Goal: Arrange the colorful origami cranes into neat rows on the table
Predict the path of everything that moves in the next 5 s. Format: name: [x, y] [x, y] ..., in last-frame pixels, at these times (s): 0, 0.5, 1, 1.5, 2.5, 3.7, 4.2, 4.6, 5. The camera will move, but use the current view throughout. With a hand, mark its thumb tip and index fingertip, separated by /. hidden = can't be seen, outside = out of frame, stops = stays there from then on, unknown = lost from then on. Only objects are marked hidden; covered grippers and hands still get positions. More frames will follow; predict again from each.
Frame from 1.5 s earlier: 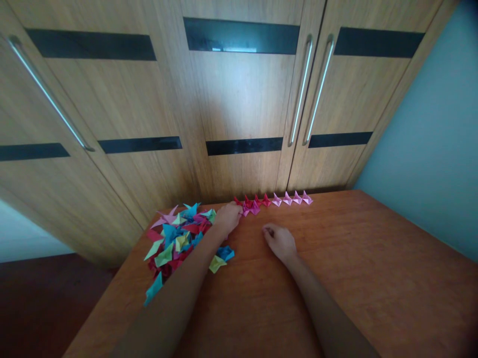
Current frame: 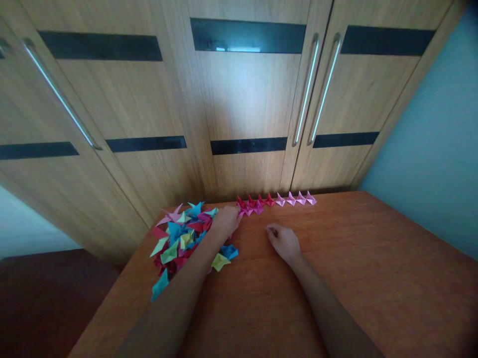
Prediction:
magenta origami crane: hidden [229, 234] [229, 234] [230, 232] [233, 226] [268, 227] [268, 207] stops
left hand: [243, 215]/[240, 216] [169, 245]/[174, 237] [182, 255]/[187, 247] [230, 237]/[229, 236] [228, 231]/[232, 233] [264, 232]/[268, 232] [271, 215]/[273, 217] [271, 212]/[272, 214] [270, 212]/[272, 212]
right hand: [271, 231]/[267, 231] [271, 233]/[267, 232] [270, 233]/[266, 233] [270, 233]/[266, 233] [266, 231]/[263, 230] [278, 221]/[274, 221] [281, 224]/[276, 221] stops

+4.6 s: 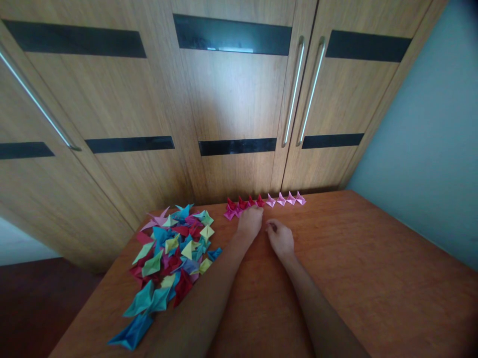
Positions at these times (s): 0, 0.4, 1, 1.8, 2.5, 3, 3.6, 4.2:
red origami crane: [183, 286] [183, 286] [183, 286] [183, 286] [189, 293] [189, 292] [253, 223] [264, 224]
blue origami crane: [132, 333] [132, 333] [134, 330] [137, 326] [118, 341] stops
left hand: [261, 214]/[262, 216] [260, 214]/[262, 214] [207, 258]/[212, 250] [153, 315]/[157, 288] [147, 278]/[154, 269] [143, 268]/[147, 265] [173, 298]/[182, 292] [212, 355]/[209, 355]
right hand: [270, 226]/[265, 224] [270, 227]/[264, 225] [265, 232]/[260, 230] [238, 252]/[232, 250] [196, 314]/[191, 297] [208, 288]/[198, 287] [263, 224]/[263, 222] [272, 227]/[275, 226]

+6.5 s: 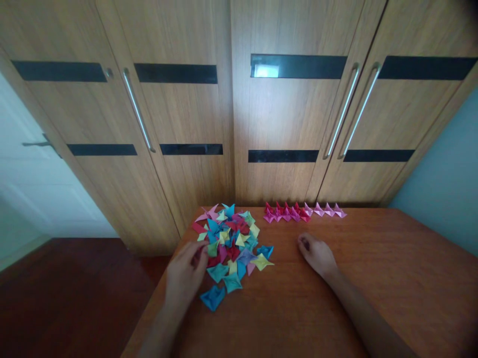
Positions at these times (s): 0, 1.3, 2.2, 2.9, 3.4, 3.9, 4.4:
red origami crane: [208, 261] [266, 245] [320, 226] [318, 216] stops
left hand: [207, 250]/[208, 246] [257, 245]/[261, 244] [284, 284]/[297, 286] [289, 291]/[300, 293] [290, 292]/[302, 293] [290, 291]/[301, 293] [289, 286]/[300, 287]
right hand: [303, 243]/[300, 243] [292, 244]/[289, 242] [327, 229]/[327, 231] [320, 222]/[323, 221] [318, 220]/[323, 219] [320, 223]/[326, 225] [307, 239]/[309, 243]

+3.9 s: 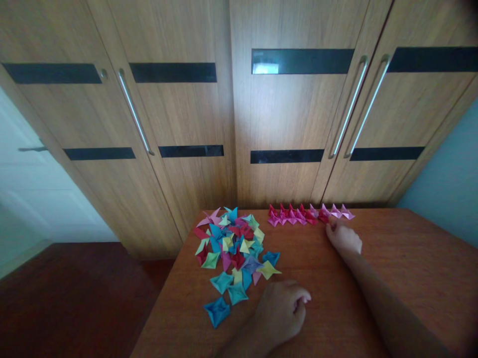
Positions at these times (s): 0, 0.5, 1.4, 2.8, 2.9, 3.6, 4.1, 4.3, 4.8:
red origami crane: [238, 260] [238, 260] [239, 258] [240, 256] [237, 255] [278, 256] [306, 238] [341, 224] [337, 222]
left hand: [301, 303]/[313, 304] [299, 298]/[311, 299] [234, 267]/[236, 266] [239, 260]/[241, 261] [235, 256]/[239, 256] [265, 263]/[278, 258] [285, 286]/[300, 271] [294, 301]/[314, 301] [291, 297]/[307, 300]
right hand: [328, 225]/[333, 228] [315, 243]/[317, 247] [313, 243]/[315, 250] [313, 243]/[315, 249] [313, 243]/[315, 249] [294, 259]/[288, 250] [316, 239]/[313, 242] [344, 228]/[344, 228] [340, 226]/[345, 228]

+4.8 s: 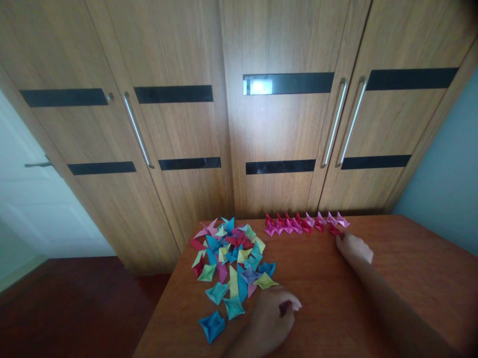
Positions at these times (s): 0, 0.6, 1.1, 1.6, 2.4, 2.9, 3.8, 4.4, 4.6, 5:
red origami crane: [199, 267] [199, 267] [199, 267] [199, 267] [205, 263] [193, 269] [302, 291] [343, 227] [354, 224] [345, 230]
left hand: [288, 310]/[304, 313] [288, 310]/[303, 312] [288, 310]/[304, 311] [257, 277]/[267, 272] [201, 276]/[205, 265] [185, 273]/[188, 267] [286, 291]/[295, 288] [296, 305]/[305, 304] [298, 308]/[307, 308] [299, 315]/[309, 315]
right hand: [338, 235]/[343, 237] [334, 231]/[338, 231] [335, 235]/[343, 238] [327, 251]/[328, 254] [327, 248]/[327, 250] [327, 248]/[327, 250] [315, 287]/[305, 277] [352, 232]/[348, 233] [359, 226]/[362, 230] [346, 232]/[352, 233]

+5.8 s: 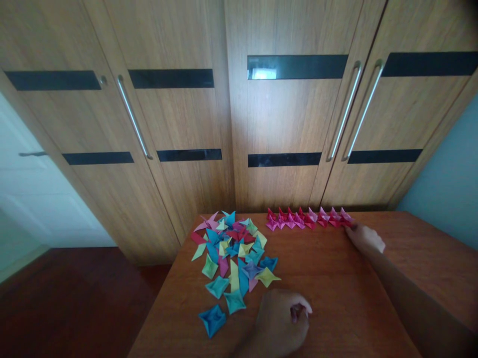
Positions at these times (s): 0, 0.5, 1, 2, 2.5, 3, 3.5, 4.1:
teal origami crane: [235, 301] [235, 301] [235, 301] hidden hidden [212, 297] [215, 293] [226, 277]
left hand: [302, 313]/[313, 317] [302, 312]/[312, 314] [301, 308]/[312, 309] [244, 271]/[250, 264] [238, 269]/[244, 260] [209, 292]/[212, 284] [215, 305]/[217, 297] [221, 282]/[221, 275]
right hand: [344, 227]/[350, 228] [346, 231]/[347, 233] [304, 252]/[303, 254] [307, 256]/[305, 258] stops

